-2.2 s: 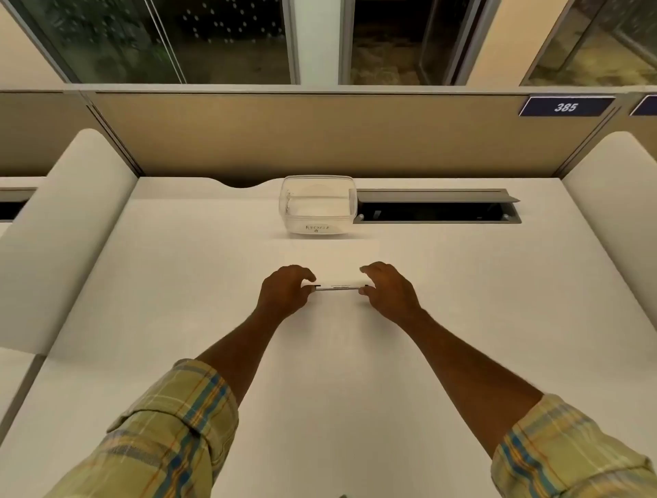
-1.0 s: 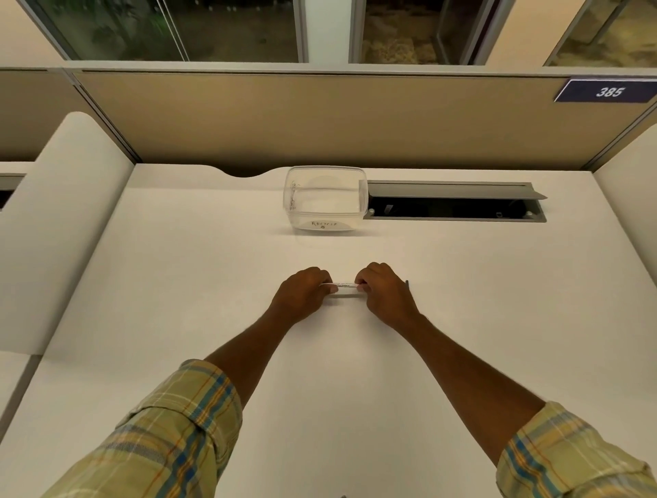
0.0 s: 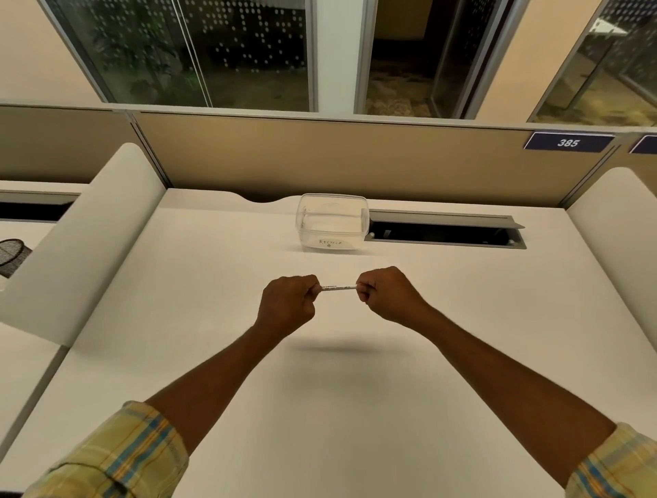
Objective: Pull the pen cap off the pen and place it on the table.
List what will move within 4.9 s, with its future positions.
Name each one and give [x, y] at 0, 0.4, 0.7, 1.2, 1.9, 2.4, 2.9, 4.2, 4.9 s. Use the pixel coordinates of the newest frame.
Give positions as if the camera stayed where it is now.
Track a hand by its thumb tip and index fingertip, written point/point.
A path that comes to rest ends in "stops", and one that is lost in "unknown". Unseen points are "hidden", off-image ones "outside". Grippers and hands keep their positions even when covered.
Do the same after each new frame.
left hand: [307, 290]/[310, 301] [306, 288]/[304, 303] [307, 286]/[311, 294] [303, 284]/[310, 293] [296, 281]/[301, 293] [298, 282]/[303, 295] [297, 279]/[302, 290] [301, 281]/[307, 291] [299, 285]/[307, 293]
right hand: [377, 294]/[367, 302] [380, 286]/[366, 292] [365, 289]/[361, 310] [367, 284]/[360, 299] [359, 277]/[355, 292] [361, 282]/[359, 284] [359, 281]/[359, 285] [361, 268]/[359, 294] [358, 279]/[356, 286]

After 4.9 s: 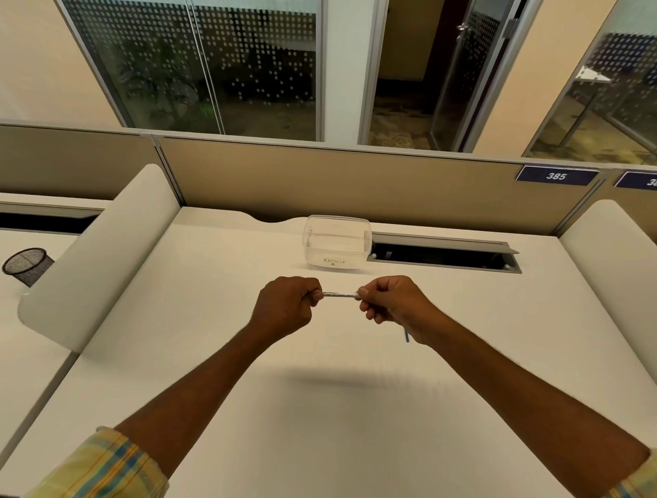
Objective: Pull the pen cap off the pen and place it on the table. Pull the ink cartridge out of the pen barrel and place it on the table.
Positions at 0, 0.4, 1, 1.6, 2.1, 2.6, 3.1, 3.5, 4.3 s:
white pen barrel: [334, 295] [335, 294] [335, 293] [333, 299] [334, 298] [318, 298] [327, 295] [329, 297] [332, 304]
black pen cap: [365, 294] [365, 295] [366, 295] hidden hidden [360, 292] [375, 289] [388, 292] [391, 296]
left hand: [306, 296]/[314, 304] [307, 295]/[315, 303] [306, 293]/[314, 301] [304, 302]/[309, 311] [306, 298]/[309, 307] [293, 300]/[295, 310] [304, 299]/[307, 308] [313, 299]/[312, 310] [318, 305]/[318, 315]
right hand: [362, 292]/[359, 299] [363, 286]/[358, 296] [362, 283]/[358, 311] [361, 305]/[363, 305] [356, 292]/[362, 315] [371, 291]/[373, 304] [379, 292]/[373, 289] [394, 296]/[392, 291] [398, 300]/[396, 296]

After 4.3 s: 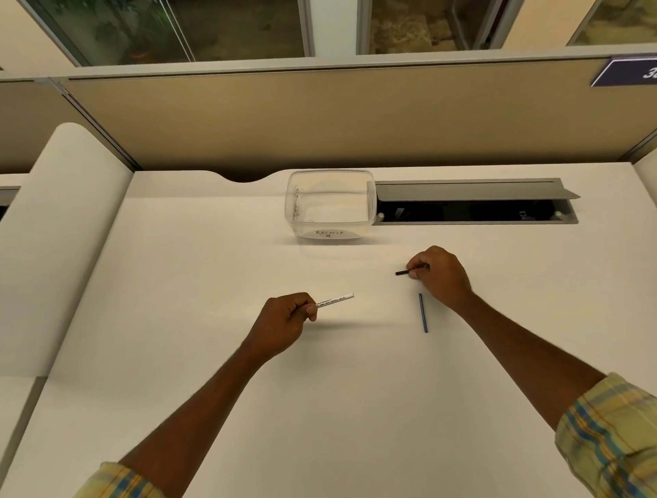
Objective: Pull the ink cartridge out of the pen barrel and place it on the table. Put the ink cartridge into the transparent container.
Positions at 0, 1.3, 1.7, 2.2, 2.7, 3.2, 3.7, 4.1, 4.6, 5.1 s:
white pen barrel: [327, 303] [313, 319] [295, 312] [302, 332] [312, 339] [317, 329] [320, 329] [318, 328] [287, 326] [263, 334]
blue ink cartridge: hidden hidden hidden hidden hidden hidden [332, 328] [332, 327] [312, 330] [312, 330]
left hand: [309, 306]/[310, 321] [293, 327]/[304, 340] [275, 330]/[291, 314] [290, 331]/[288, 332] [313, 330]/[307, 330] [316, 323]/[313, 325] [318, 323]/[317, 324] [311, 319]/[310, 322] [276, 325]/[277, 325] [245, 341]/[238, 346]
right hand: [413, 276]/[410, 272] [378, 324]/[376, 318] [384, 344]/[380, 343] [391, 361]/[387, 360] [393, 372]/[390, 371] [393, 369]/[390, 369] [393, 370]/[389, 368] [391, 371]/[387, 369] [376, 370]/[372, 368] [349, 350]/[348, 351]

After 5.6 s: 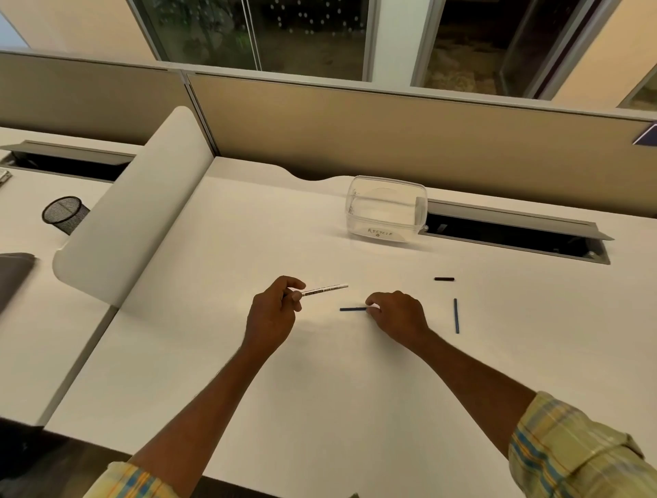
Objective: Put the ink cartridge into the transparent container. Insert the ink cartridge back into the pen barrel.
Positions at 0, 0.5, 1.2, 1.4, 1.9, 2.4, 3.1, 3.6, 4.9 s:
white pen barrel: [318, 291] [318, 285] [330, 270] [332, 268] [333, 268] [336, 267] [350, 272] [369, 285] [372, 298]
blue ink cartridge: [356, 309] [355, 307] [377, 238] [379, 213] [375, 206] [374, 215] [379, 218] stops
blue ink cartridge: [456, 315] [456, 315] [456, 315] [456, 315] [456, 315] [456, 315] [456, 315] [456, 315] [445, 306]
left hand: [292, 293]/[302, 291] [295, 289]/[306, 288] [306, 278]/[314, 285] [310, 277]/[318, 284] [314, 276]/[321, 282] [316, 274]/[323, 279] [330, 279]/[337, 286] [347, 293]/[353, 299] [350, 307]/[355, 313]
right hand: [371, 306]/[369, 301] [366, 302]/[369, 308] [387, 240]/[387, 241] [390, 214]/[389, 217] [385, 208]/[384, 213] [387, 217]/[385, 221] [416, 216]/[415, 222] [454, 288]/[458, 291] [456, 319]/[453, 321]

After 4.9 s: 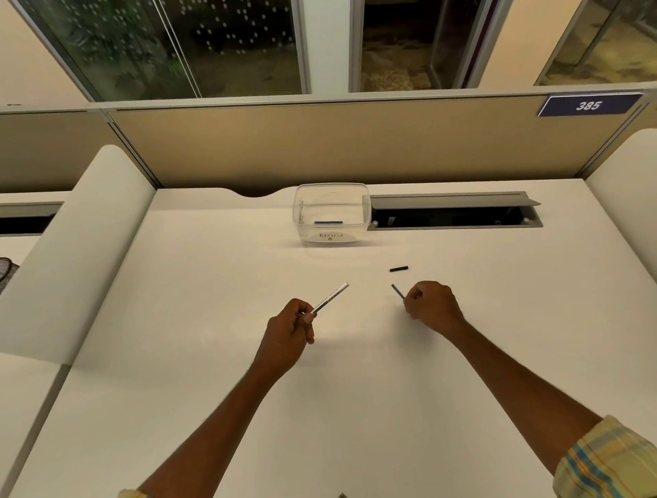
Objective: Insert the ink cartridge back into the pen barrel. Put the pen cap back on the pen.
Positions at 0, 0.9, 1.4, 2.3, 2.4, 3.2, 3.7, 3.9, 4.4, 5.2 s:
white pen barrel: [325, 302] [325, 313] [322, 315] [328, 321] [330, 321] [317, 295] [320, 288] [320, 286] [321, 288] [315, 305]
black pen cap: [399, 268] [399, 268] [399, 268] [399, 268] [399, 268] [399, 268] [399, 268] [399, 268] [397, 269] [359, 291]
blue ink cartridge: [400, 295] [366, 294] [362, 297] [360, 308] hidden hidden hidden hidden hidden hidden
left hand: [306, 315]/[312, 320] [302, 323]/[310, 329] [298, 328]/[307, 334] [302, 332]/[309, 335] [305, 331]/[312, 335] [311, 317]/[313, 318] [312, 309]/[315, 308] [312, 306]/[315, 306] [307, 307]/[315, 303] [291, 316]/[304, 318]
right hand: [412, 305]/[409, 307] [382, 298]/[378, 297] [378, 301]/[373, 298] [371, 309]/[368, 307] [367, 311]/[364, 307] [390, 299]/[389, 294] [408, 276]/[407, 270] [408, 273]/[405, 265] [407, 272]/[402, 271] [371, 298]/[369, 294]

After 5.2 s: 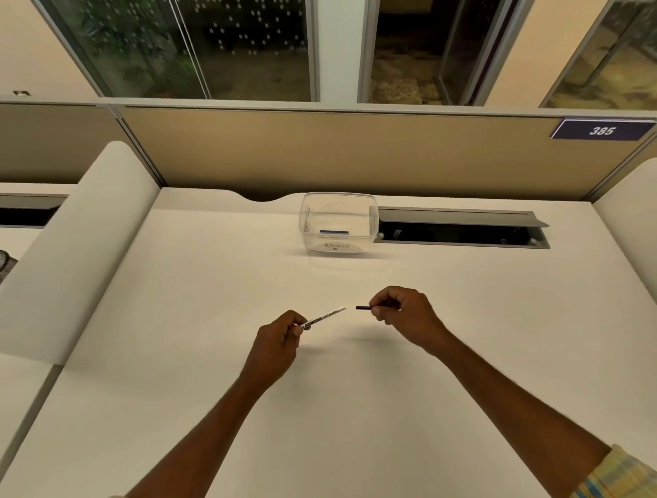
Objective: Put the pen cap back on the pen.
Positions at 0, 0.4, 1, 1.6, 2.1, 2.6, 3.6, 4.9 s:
white pen barrel: [319, 318] [323, 332] [329, 345] [332, 348] [333, 351] [332, 349] [339, 352] [347, 345]
black pen cap: [364, 307] [360, 320] [367, 338] [367, 344] [369, 350] hidden hidden hidden
left hand: [294, 329]/[307, 332] [295, 342]/[308, 346] [301, 351]/[311, 358] [304, 351]/[311, 358] [305, 351]/[310, 358] [302, 350]/[308, 357] [307, 352]/[312, 360] [311, 346]/[320, 352]
right hand: [377, 315]/[375, 310] [374, 327]/[370, 323] [379, 342]/[374, 340] [374, 342]/[374, 349] [371, 343]/[371, 357] [372, 348]/[371, 351] [379, 347]/[380, 361] [381, 324]/[394, 357]

